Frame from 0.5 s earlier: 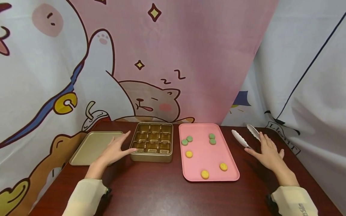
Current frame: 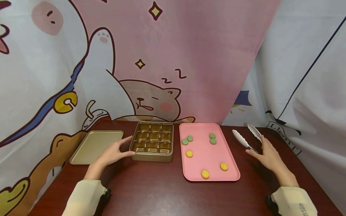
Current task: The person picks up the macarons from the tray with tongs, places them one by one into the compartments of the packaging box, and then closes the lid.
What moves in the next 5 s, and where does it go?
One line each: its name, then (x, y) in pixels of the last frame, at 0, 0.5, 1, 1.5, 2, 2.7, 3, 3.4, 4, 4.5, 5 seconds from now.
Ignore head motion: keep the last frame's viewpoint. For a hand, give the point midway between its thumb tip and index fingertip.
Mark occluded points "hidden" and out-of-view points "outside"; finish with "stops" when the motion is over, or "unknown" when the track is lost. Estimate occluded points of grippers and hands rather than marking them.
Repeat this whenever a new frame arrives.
white-tipped metal tongs: (254, 145) (256, 147) (258, 149) (257, 149) (250, 147) (220, 153) (217, 156) (214, 156) (213, 155) (212, 153) (208, 149)
yellow macaron: (189, 154) (189, 154) (189, 154) (189, 154) (189, 154) (189, 154) (189, 154) (189, 154) (189, 153) (188, 149) (183, 145)
right hand: (260, 143) (265, 146) (268, 152) (268, 152) (260, 153) (234, 157) (230, 159) (227, 159) (226, 157) (226, 154) (222, 151)

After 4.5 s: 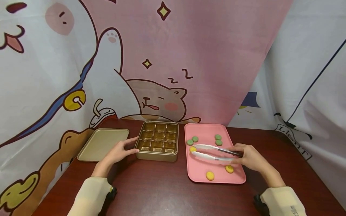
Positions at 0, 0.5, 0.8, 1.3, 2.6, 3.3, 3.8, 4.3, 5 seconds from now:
white-tipped metal tongs: (218, 154) (214, 150) (209, 149) (200, 149) (208, 144) (212, 148) (211, 149) (212, 147) (202, 143)
yellow macaron: (193, 149) (188, 146) (183, 145) (174, 145) (169, 152) stops
green macaron: (190, 142) (190, 142) (190, 142) (190, 142) (190, 142) (190, 142) (191, 142) (190, 140) (180, 135)
right hand: (232, 156) (228, 153) (223, 151) (213, 151) (223, 148) (227, 152) (226, 153) (227, 151) (218, 146)

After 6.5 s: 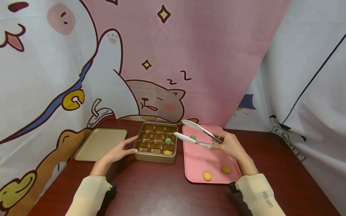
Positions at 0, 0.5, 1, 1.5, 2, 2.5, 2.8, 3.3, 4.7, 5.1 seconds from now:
white-tipped metal tongs: (200, 136) (209, 133) (211, 137) (211, 143) (210, 145) (210, 145) (210, 145) (210, 143) (203, 137) (196, 135)
green macaron: (193, 138) (193, 138) (193, 138) (193, 138) (193, 138) (192, 139) (192, 138) (191, 136) (183, 130) (177, 128)
right hand: (214, 143) (224, 138) (227, 142) (226, 148) (226, 150) (225, 151) (225, 150) (226, 148) (217, 142) (210, 139)

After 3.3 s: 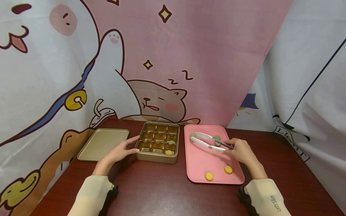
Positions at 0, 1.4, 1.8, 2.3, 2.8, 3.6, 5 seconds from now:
white-tipped metal tongs: (212, 143) (205, 137) (198, 135) (192, 134) (194, 134) (217, 146) (238, 176)
green macaron: (193, 136) (184, 130) (178, 128) (174, 129) (173, 135) stops
right hand: (228, 148) (219, 141) (212, 139) (206, 140) (209, 139) (232, 152) (253, 180)

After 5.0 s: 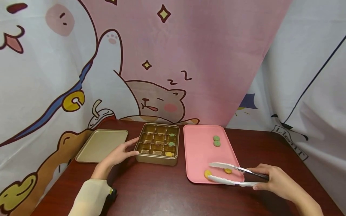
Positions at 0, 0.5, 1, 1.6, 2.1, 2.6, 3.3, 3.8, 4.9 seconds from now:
white-tipped metal tongs: (238, 176) (236, 175) (235, 174) (231, 168) (227, 162) (217, 154) (190, 151) (184, 152) (217, 147)
yellow macaron: (208, 174) (207, 169) (206, 168) (203, 160) (200, 153) (190, 145) (166, 145) (160, 146) (157, 152)
right hand: (253, 180) (250, 179) (249, 180) (247, 172) (243, 166) (233, 160) (206, 156) (198, 155) (231, 153)

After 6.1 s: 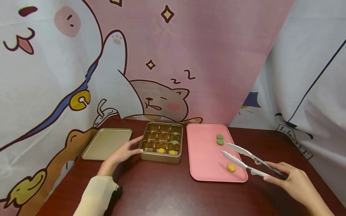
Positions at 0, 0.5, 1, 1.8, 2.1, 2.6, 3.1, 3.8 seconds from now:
white-tipped metal tongs: (254, 164) (258, 173) (261, 179) (262, 180) (261, 179) (260, 178) (260, 177) (251, 169)
yellow macaron: (231, 167) (231, 167) (231, 167) (231, 167) (231, 167) (231, 168) (231, 165) (222, 158)
right hand: (269, 172) (275, 182) (279, 187) (280, 189) (280, 188) (278, 187) (279, 186) (267, 178)

